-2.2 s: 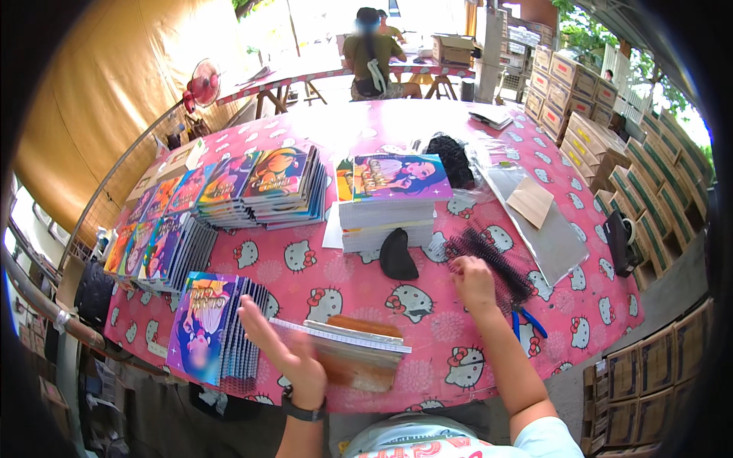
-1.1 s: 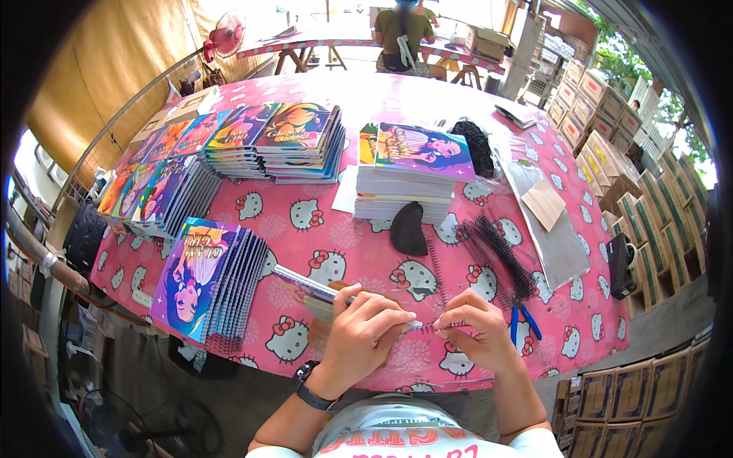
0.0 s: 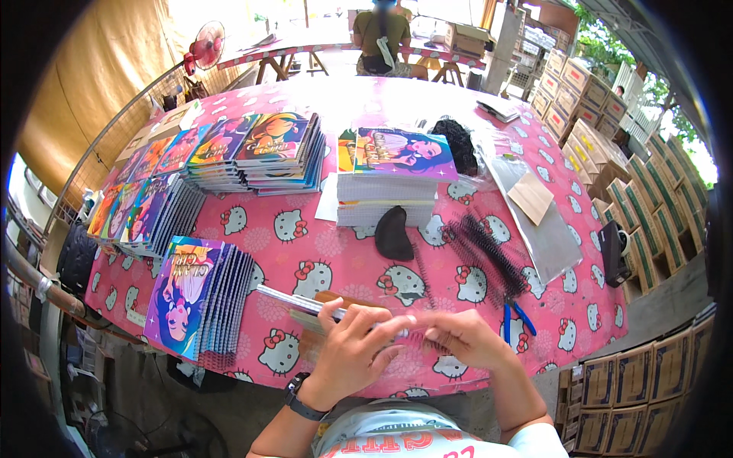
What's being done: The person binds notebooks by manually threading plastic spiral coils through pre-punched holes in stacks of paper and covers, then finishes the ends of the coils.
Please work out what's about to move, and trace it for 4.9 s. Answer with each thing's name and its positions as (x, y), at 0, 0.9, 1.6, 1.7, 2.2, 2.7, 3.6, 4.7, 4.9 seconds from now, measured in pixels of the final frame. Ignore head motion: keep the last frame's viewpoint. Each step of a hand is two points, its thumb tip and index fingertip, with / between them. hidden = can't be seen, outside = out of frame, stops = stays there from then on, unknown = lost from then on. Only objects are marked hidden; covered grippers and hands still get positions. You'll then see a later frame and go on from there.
purple Glam Girl notebook: (307, 307) (306, 302) (302, 303) (300, 301) (304, 304) (361, 320) (350, 310) (354, 305) (355, 306)
black curved rubber pad: (393, 235) (415, 287) (416, 295) (414, 297) (417, 293) (435, 332) (396, 313) (339, 287) (337, 281)
black spiral coil: (426, 339) (431, 345) (431, 345) (431, 345) (431, 345) (412, 338) (421, 331) (371, 312) (370, 310)
left hand: (401, 341)/(403, 331) (397, 338)/(398, 329) (397, 336)/(391, 329) (395, 332)/(389, 327) (391, 335)/(389, 324) (376, 333)/(367, 300) (320, 304)/(271, 272) (324, 301)/(285, 270) (324, 301)/(286, 270)
right hand: (430, 339)/(415, 323) (430, 283)/(415, 260) (404, 315)/(412, 279) (402, 318)/(411, 284) (411, 315)/(416, 288) (454, 333)/(422, 317) (401, 306)/(384, 294) (363, 276)/(343, 274) (346, 280)/(330, 274)

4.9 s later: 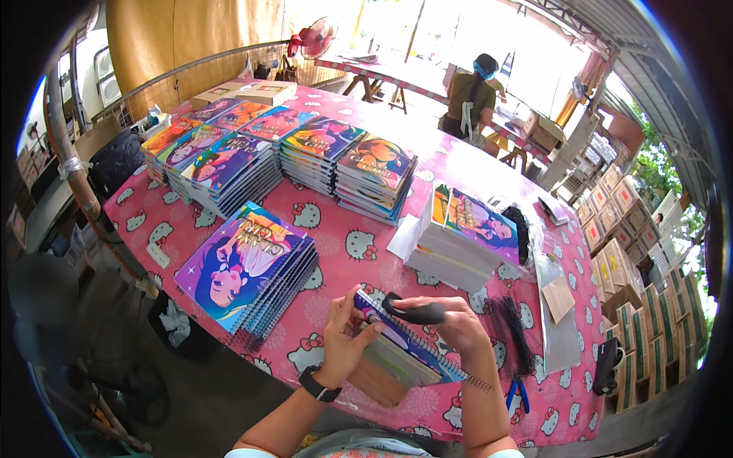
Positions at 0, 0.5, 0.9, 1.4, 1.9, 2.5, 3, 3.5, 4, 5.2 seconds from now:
purple Glam Girl notebook: (401, 338) (421, 348) (437, 353) (437, 353) (219, 245) (230, 247) (230, 247) (230, 247) (230, 247) (241, 261)
purple Glam Girl notebook: (482, 224) (482, 224) (482, 224) (482, 224) (477, 221) (449, 307) (412, 336) (416, 340) (415, 347) (415, 347)
black curved rubber pad: (416, 311) (432, 316) stops
black spiral coil: (426, 346) (440, 349) (452, 344) (455, 346) (189, 232) (203, 231) (203, 231) (203, 231) (203, 231) (214, 236)
left hand: (383, 324)/(357, 283) (393, 316)/(392, 295) (448, 352)/(451, 335) (418, 336)/(419, 321) (180, 268)/(160, 265) (388, 305)/(384, 274) (368, 314)/(368, 297) (372, 310)/(371, 284) (130, 279)/(131, 254) (175, 267)/(189, 254)
right hand: (424, 314)/(404, 303) (445, 332)/(446, 303) (461, 358)/(471, 341) (457, 361)/(479, 323) (503, 244)/(507, 250) (481, 350)/(494, 339) (448, 375)/(457, 365) (455, 380)/(472, 339) (311, 337)/(320, 303) (306, 227)/(300, 232)

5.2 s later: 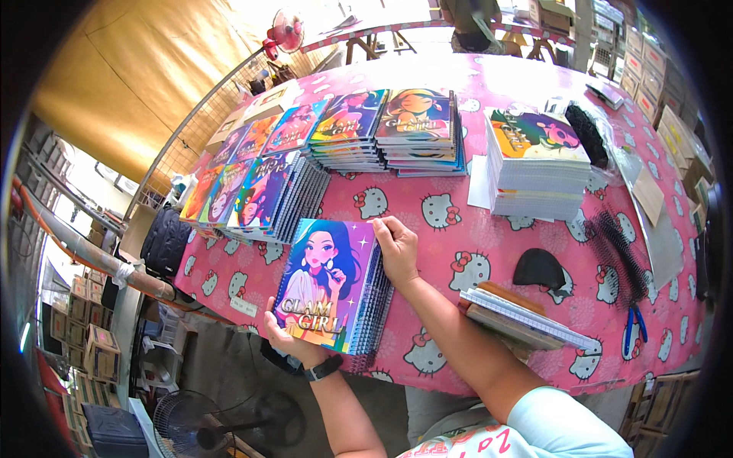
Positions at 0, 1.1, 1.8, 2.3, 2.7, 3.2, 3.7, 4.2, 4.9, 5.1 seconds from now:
purple Glam Girl notebook: (529, 321) (528, 329) (558, 334) (512, 312) (517, 317) (515, 316) (506, 312) (502, 310) (533, 321) (528, 317)
black curved rubber pad: (539, 269) (539, 269) (539, 269) (539, 269) (539, 269) (539, 269) (520, 265) (531, 265) (565, 288) (585, 306)
black spiral coil: hidden hidden (594, 242) (629, 341) (627, 336) (613, 353) (620, 360) (620, 360) (620, 360) (618, 353)
left hand: (263, 315)/(271, 295) (458, 280)/(450, 262) (568, 346)/(538, 298) (582, 335)/(580, 318) (570, 336)/(575, 332) (572, 344)/(576, 339) (580, 337)/(575, 327) (583, 339)/(573, 328) (561, 332)/(553, 296) (540, 331)/(535, 302)
right hand: (376, 220)/(372, 227) (568, 311)/(566, 298) (582, 251)/(587, 240) (599, 339)/(603, 325) (599, 333)/(604, 324) (595, 336)/(587, 327) (529, 300)/(514, 281) (536, 316)/(517, 276) (568, 312)/(556, 283) (592, 328)/(577, 309)

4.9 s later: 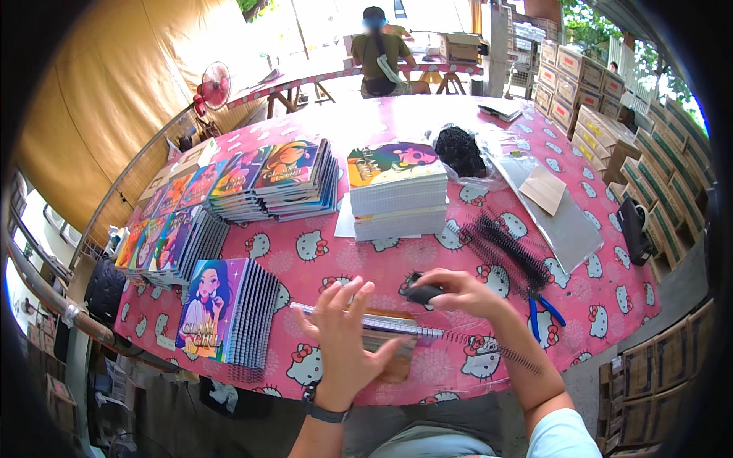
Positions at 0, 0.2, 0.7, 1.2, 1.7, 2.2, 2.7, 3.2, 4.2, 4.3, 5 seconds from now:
purple Glam Girl notebook: (372, 324) (374, 322) (370, 326) (374, 321) (373, 318) (372, 322) (371, 327) (391, 357) (215, 313) (215, 311) (210, 309)
black curved rubber pad: (423, 292) (434, 303) (419, 290) (411, 291) (374, 282) (359, 281) (385, 288) (383, 278) stops
black spiral coil: (481, 346) (470, 339) (445, 332) (419, 323) (386, 314) (374, 320) (371, 329) (373, 356) (239, 327) (239, 325) hidden
left hand: (412, 332)/(384, 297) (395, 335)/(375, 307) (378, 323)/(314, 283) (346, 312)/(306, 285) (344, 312)/(308, 285) (341, 313)/(306, 286) (352, 322)/(343, 307) (388, 335)/(370, 312) (175, 338)/(185, 324) (174, 338)/(185, 323) (174, 348)/(148, 334)
right hand: (429, 314)/(416, 291) (445, 321)/(430, 308) (422, 304)/(411, 295) (404, 286)/(393, 284) (370, 287)/(364, 284) (348, 287)/(343, 284) (383, 333)/(379, 296) (382, 340)/(395, 320) (262, 269)/(250, 261) (261, 269)/(250, 261) (436, 174)/(443, 182)

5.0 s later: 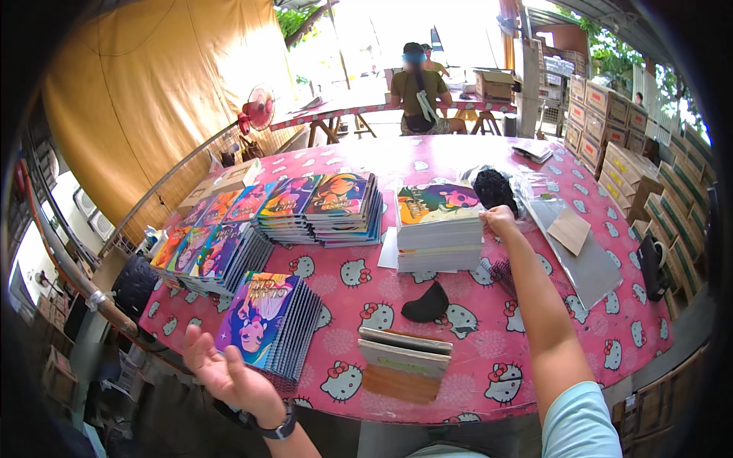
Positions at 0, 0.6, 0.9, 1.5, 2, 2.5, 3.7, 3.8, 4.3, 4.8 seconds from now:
yellow and green cover notebook: (440, 203) (447, 191) (419, 318) (419, 344) (420, 343) (420, 343) (420, 343) (420, 343) (420, 343) (411, 344)
black curved rubber pad: (426, 305) (426, 305) (426, 304) (427, 304) (424, 310) (424, 310) (425, 311) (441, 313) (521, 294) (513, 352)
stack of unbound notebooks: (440, 242) (440, 242) (440, 242) (440, 242) (440, 242) (430, 215) (444, 226) (436, 223) (445, 261) (445, 261)
left hand: (226, 348)/(200, 332) (360, 294)/(328, 271) (363, 325)/(353, 303) (331, 337)/(362, 313) (396, 284)/(385, 257) (393, 255)/(387, 232) (418, 253)/(419, 216) (408, 261)/(423, 236) (394, 292)/(395, 272) (482, 375)/(460, 321)
right hand: (475, 213)/(480, 221) (487, 213)/(492, 207) (465, 352)/(472, 327) (430, 317)/(435, 291) (472, 282)/(488, 257) (460, 249)/(468, 226) (433, 324)/(427, 299) (447, 326)/(441, 303) (512, 314)/(508, 296) (501, 380)/(504, 353)

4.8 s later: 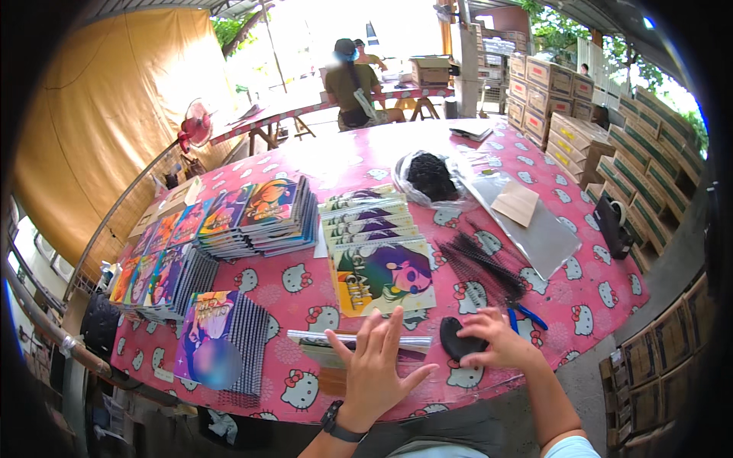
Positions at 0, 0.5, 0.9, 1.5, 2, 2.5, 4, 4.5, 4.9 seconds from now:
yellow and green cover notebook: (355, 342) (352, 337) (349, 337) (339, 337) (338, 339) (337, 338) (351, 327) (357, 327) (361, 336)
black curved rubber pad: (460, 339) (459, 345) (459, 345) (459, 345) (459, 345) (459, 345) (450, 318) (406, 335) (392, 337)
black spiral coil: hidden (475, 250) (474, 245) (453, 328) (440, 334) (438, 346) (465, 345) (441, 346) (413, 347)
left hand: (437, 365)/(402, 313) (434, 340)/(423, 321) (437, 342)/(430, 325) (416, 349)/(419, 340) (416, 352)/(415, 344) (417, 347)/(414, 339) (441, 349)/(431, 336) (411, 348)/(396, 320) (394, 350)/(373, 314)
right hand: (465, 365)/(463, 337) (457, 266)/(465, 263) (484, 239)/(487, 229) (455, 341)/(442, 330) (452, 338)/(427, 333) (447, 351)/(424, 334) (506, 290)/(457, 311) (444, 330)/(426, 334) (444, 325)/(413, 331)

